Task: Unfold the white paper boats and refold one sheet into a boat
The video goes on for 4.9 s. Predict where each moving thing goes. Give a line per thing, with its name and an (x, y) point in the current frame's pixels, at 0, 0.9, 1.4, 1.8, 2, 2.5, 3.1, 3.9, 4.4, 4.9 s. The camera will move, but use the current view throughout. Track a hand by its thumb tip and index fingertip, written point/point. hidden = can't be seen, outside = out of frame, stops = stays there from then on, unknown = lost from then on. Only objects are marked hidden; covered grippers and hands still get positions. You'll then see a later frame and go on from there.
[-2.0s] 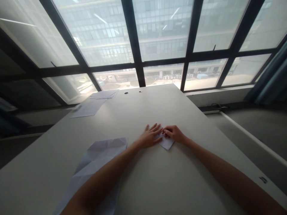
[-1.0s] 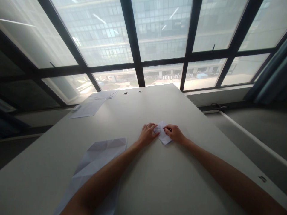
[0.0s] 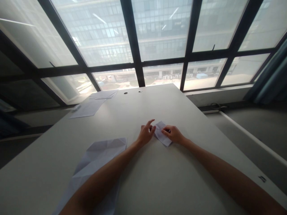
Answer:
left hand: (155, 127)/(155, 120) (154, 128)/(155, 128) (158, 133)/(159, 127) (157, 133)/(158, 125) (158, 133)/(158, 125) (157, 129)/(158, 123) (160, 135)/(160, 125) (159, 134)/(159, 125) (159, 133)/(158, 125) unknown
right hand: (162, 131)/(162, 133) (171, 123)/(171, 126) (170, 127)/(169, 126) (170, 127)/(169, 126) (170, 126)/(168, 125) (163, 131)/(159, 132) (166, 131)/(162, 125) (165, 133)/(160, 129) stops

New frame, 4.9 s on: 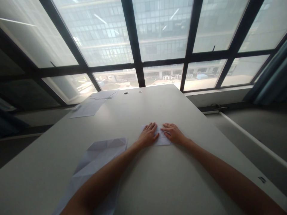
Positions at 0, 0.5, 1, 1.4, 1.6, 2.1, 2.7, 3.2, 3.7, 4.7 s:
right hand: (165, 133)/(160, 129) (164, 133)/(160, 129) (162, 135)/(157, 134) (164, 133)/(163, 133) (166, 131)/(165, 132) (166, 131)/(164, 131) (166, 130)/(164, 132) (166, 131)/(164, 131) (166, 131)/(164, 131) (165, 130)/(165, 123)

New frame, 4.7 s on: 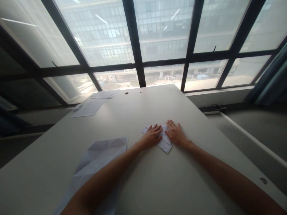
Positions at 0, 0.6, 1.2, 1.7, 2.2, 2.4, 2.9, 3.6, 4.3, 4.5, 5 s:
folded white paper sheet: (163, 137) (163, 136) (164, 131) (161, 135) (162, 137) (162, 137) (162, 133) (162, 127) (163, 132) stops
left hand: (162, 137)/(164, 129) (160, 136)/(165, 129) (162, 136)/(166, 131) (160, 130)/(161, 133) (159, 134)/(164, 128) (159, 134)/(164, 128) (160, 134)/(163, 132) (160, 132)/(162, 130) (157, 132)/(162, 132) (157, 131)/(160, 129) (157, 132)/(157, 123)
right hand: (166, 130)/(165, 123) (165, 133)/(162, 126) (167, 131)/(165, 131) (166, 133)/(163, 133) (166, 135)/(163, 134) (166, 135)/(163, 134) (164, 135)/(162, 132) (165, 132)/(164, 132) (168, 129)/(168, 129) (167, 131)/(167, 127) (167, 131)/(166, 125)

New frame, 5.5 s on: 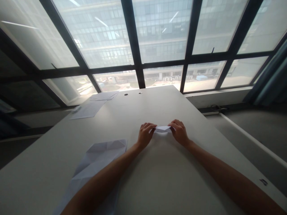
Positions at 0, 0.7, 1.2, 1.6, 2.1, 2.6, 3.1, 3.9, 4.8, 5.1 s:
left hand: (155, 128)/(157, 126) (155, 127)/(154, 126) (155, 130)/(159, 125) (163, 138)/(164, 129) (163, 138)/(160, 127) unknown
right hand: (169, 126)/(168, 127) (169, 127)/(166, 124) (171, 128)/(170, 124) (167, 128)/(165, 122) (163, 133)/(167, 125) stops

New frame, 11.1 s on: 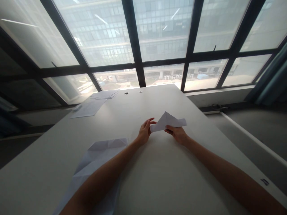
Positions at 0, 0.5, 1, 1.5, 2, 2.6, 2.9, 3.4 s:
left hand: (151, 121)/(154, 119) (156, 125)/(154, 124) (158, 128)/(154, 124) (158, 128)/(157, 127) (157, 127)/(158, 122) (157, 127)/(158, 124) (157, 127)/(158, 127) (157, 126)/(157, 124)

